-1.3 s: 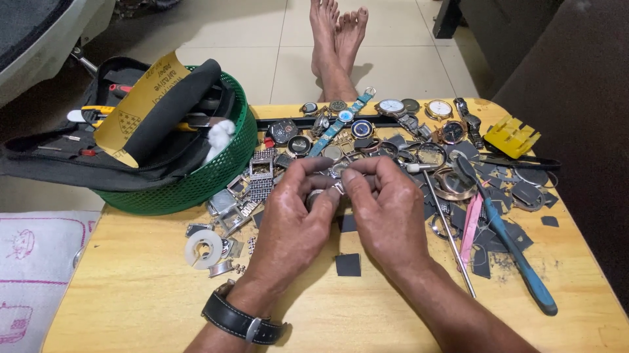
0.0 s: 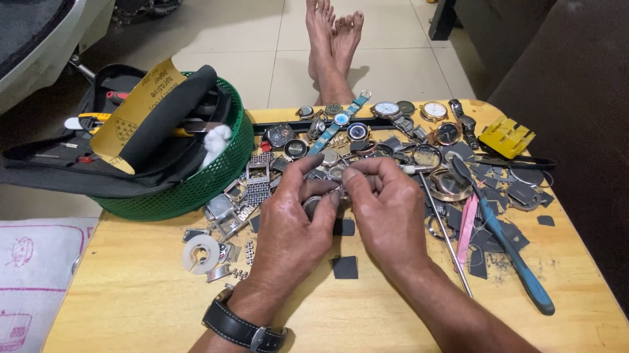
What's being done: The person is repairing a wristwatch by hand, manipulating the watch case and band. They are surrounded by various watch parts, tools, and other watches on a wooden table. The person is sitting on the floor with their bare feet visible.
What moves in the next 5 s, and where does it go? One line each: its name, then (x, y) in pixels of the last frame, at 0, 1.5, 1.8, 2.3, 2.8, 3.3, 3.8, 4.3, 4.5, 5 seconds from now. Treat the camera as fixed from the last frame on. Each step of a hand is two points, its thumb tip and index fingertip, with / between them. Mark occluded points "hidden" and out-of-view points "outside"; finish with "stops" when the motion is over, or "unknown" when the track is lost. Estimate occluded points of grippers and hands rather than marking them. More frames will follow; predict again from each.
left hand: (329, 201)/(318, 154) (328, 201)/(317, 156) (327, 200)/(319, 157) (325, 193)/(316, 157) (319, 198)/(322, 167) (326, 196)/(325, 165) (329, 196)/(332, 173) (323, 188)/(329, 179) (333, 190)/(337, 181) (328, 187)/(341, 190)

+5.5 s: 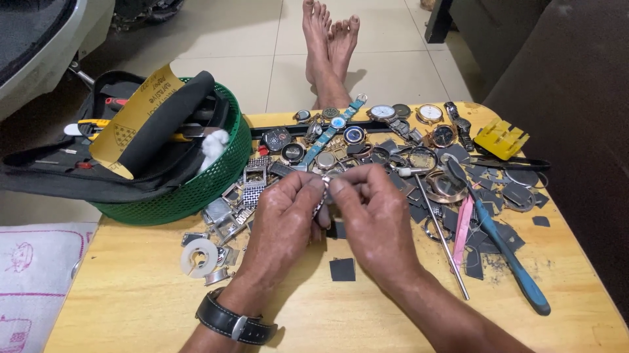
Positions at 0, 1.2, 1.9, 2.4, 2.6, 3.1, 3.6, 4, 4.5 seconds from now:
silver metal link-band wristwatch: (323, 192) (327, 191) (332, 188) (333, 188) (330, 187) (328, 187) (328, 188) (341, 173) (335, 175)
left hand: (315, 183)/(332, 197) (321, 183)/(336, 198) (324, 189)/(335, 199) (321, 185)/(336, 195) (320, 185)/(337, 194) (319, 187)/(335, 193) (316, 186)/(334, 195) (329, 169)/(347, 180) (322, 170)/(340, 182)
right hand: (342, 183)/(338, 181) (340, 181)/(338, 179) (348, 177)/(345, 175) (347, 176)/(346, 173) (345, 184)/(342, 181) (342, 184)/(341, 180) (343, 183)/(340, 179) (354, 165)/(352, 161) (349, 169)/(346, 165)

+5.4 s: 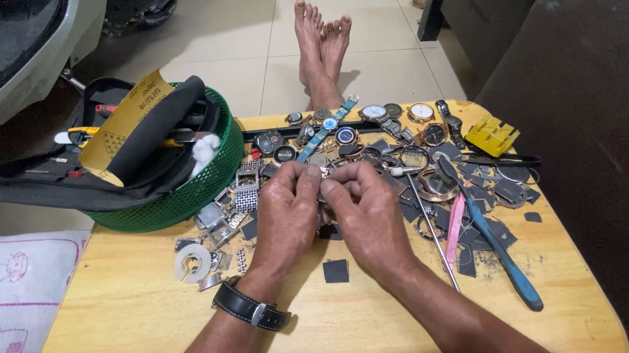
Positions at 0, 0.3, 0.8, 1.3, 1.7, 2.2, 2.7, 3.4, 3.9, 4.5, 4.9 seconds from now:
right hand: (332, 186)/(329, 181) (337, 177)/(334, 174) (337, 181)/(335, 174) (334, 176)/(331, 173) (342, 174)/(339, 169) (344, 172)/(342, 165) (344, 172)/(342, 166) (337, 176)/(336, 169) (329, 188)/(325, 181) (336, 179)/(335, 173) (343, 172)/(341, 167)

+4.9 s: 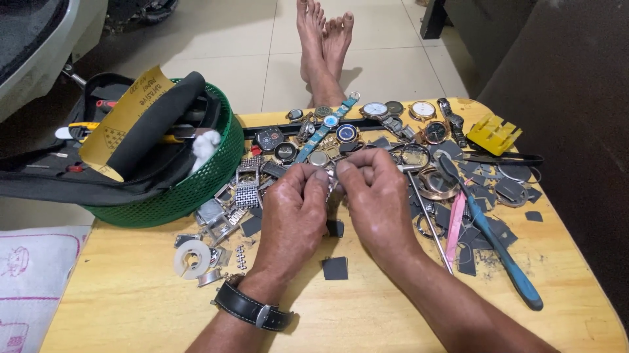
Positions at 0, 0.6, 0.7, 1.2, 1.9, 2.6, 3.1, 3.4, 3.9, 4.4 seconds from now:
left hand: (317, 175)/(332, 186) (319, 174)/(336, 182) (324, 175)/(340, 184) (325, 171)/(338, 182) (322, 177)/(338, 182) (317, 172)/(335, 178) (312, 170)/(328, 179) stops
right hand: (346, 169)/(344, 164) (344, 171)/(345, 164) (349, 169)/(350, 160) (349, 170)/(346, 159) (347, 171)/(342, 163) (340, 173)/(336, 166) (338, 173)/(336, 163) (334, 175)/(331, 164) (331, 178)/(329, 171) (332, 175)/(331, 170)

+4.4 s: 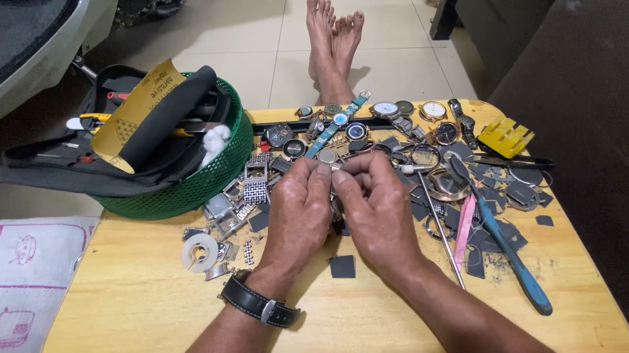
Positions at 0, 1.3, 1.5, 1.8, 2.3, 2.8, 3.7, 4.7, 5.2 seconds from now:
silver metal link-band wristwatch: (333, 178) (339, 181) (348, 178) (351, 176) (340, 177) (342, 177) (338, 181) (342, 179) (341, 176)
left hand: (318, 167)/(336, 180) (326, 169)/(344, 180) (341, 174)/(350, 176) (343, 178)/(352, 177) (329, 176)/(344, 181) (329, 175)/(345, 183) (324, 172)/(345, 172) (327, 172)/(342, 171) (333, 178)/(346, 186)
right hand: (342, 174)/(341, 169) (351, 169)/(355, 156) (360, 158)/(367, 148) (367, 158)/(373, 146) (353, 171)/(358, 153) (357, 167)/(365, 151) (353, 160)/(355, 155) (357, 159)/(367, 147) (345, 165)/(359, 146)

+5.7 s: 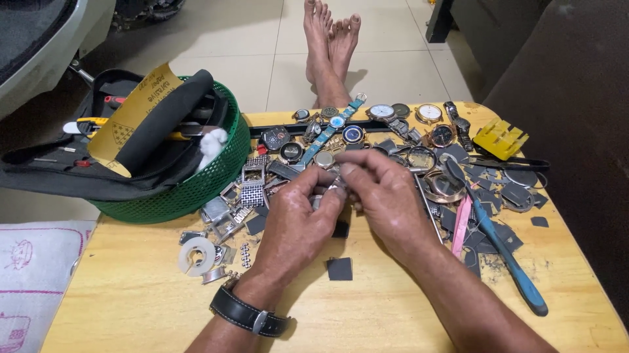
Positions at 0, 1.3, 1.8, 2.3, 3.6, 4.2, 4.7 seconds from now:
left hand: (336, 193)/(345, 189) (331, 181)/(346, 185) (334, 177)/(345, 183) (323, 174)/(342, 190) (321, 178)/(339, 181) (332, 179)/(349, 178) (330, 180)/(347, 182)
right hand: (348, 171)/(338, 156) (348, 167)/(346, 160) (353, 167)/(354, 158) (344, 177)/(344, 167) (348, 176)/(344, 168) (361, 163)/(363, 155) (350, 165)/(354, 158)

